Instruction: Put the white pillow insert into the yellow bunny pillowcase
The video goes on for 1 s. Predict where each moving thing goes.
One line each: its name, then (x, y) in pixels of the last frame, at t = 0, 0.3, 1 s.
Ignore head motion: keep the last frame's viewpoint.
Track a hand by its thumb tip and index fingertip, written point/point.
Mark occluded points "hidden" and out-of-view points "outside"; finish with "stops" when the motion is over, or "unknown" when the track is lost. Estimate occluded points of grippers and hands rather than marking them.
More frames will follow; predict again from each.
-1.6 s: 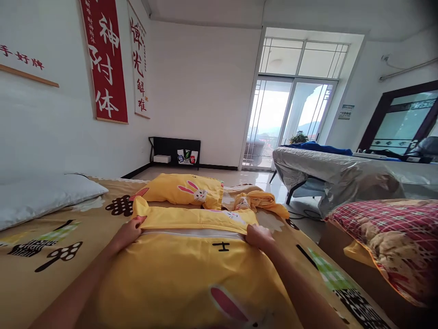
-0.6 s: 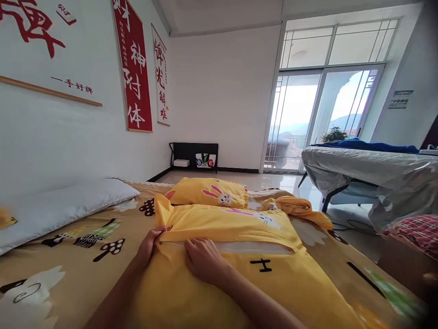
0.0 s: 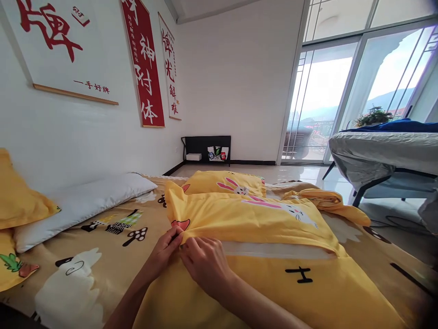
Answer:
right hand: (185, 248)/(190, 254) (184, 250)/(187, 259) (206, 247)/(211, 261)

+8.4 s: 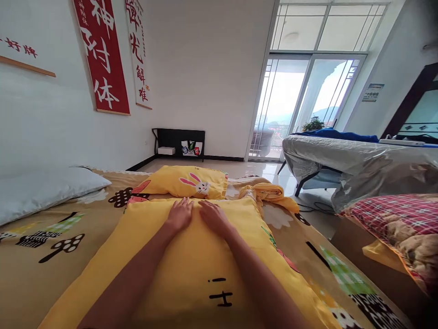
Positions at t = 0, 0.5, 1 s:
pillow in yellow bunny pillowcase: (193, 258) (190, 248) hidden
right hand: (205, 212)/(202, 206) (222, 208)/(221, 213) unknown

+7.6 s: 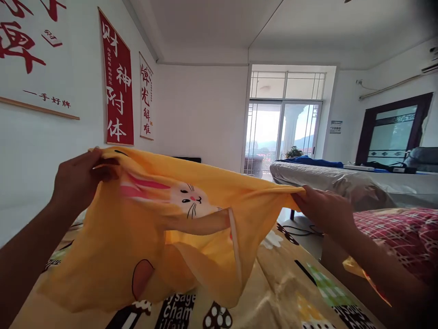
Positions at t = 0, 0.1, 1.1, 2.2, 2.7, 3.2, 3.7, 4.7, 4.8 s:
empty yellow bunny pillowcase: (174, 228) (169, 234) (196, 293) (193, 296) (193, 293) (223, 260) (176, 212) (155, 260) (158, 273)
left hand: (106, 151)/(113, 159) (112, 155)/(116, 162) (194, 237)/(206, 232) (193, 237)/(199, 244) (180, 226)/(195, 217) (182, 229)/(182, 235) (137, 129)/(130, 135) (137, 182)/(129, 186) (134, 196)/(128, 200)
right hand: (293, 196)/(304, 201) (286, 198)/(295, 203) (221, 245)/(220, 246) (200, 256)/(201, 240) (214, 256)/(224, 258) (248, 193)/(245, 194) (230, 221)/(233, 228) outside/(223, 316) outside

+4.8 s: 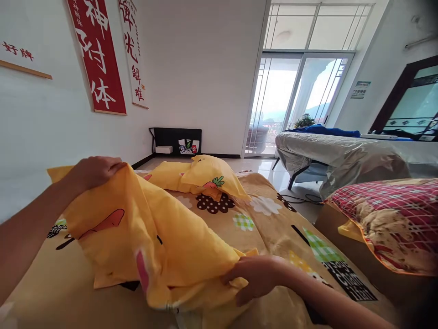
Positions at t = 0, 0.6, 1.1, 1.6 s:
empty yellow bunny pillowcase: (157, 242) (179, 256) (182, 264) (182, 261)
left hand: (124, 166)/(119, 171) (160, 270)/(164, 274) (152, 297)/(146, 303) (147, 301)/(143, 316)
right hand: (237, 300)/(226, 289) outside/(172, 314) outside unknown

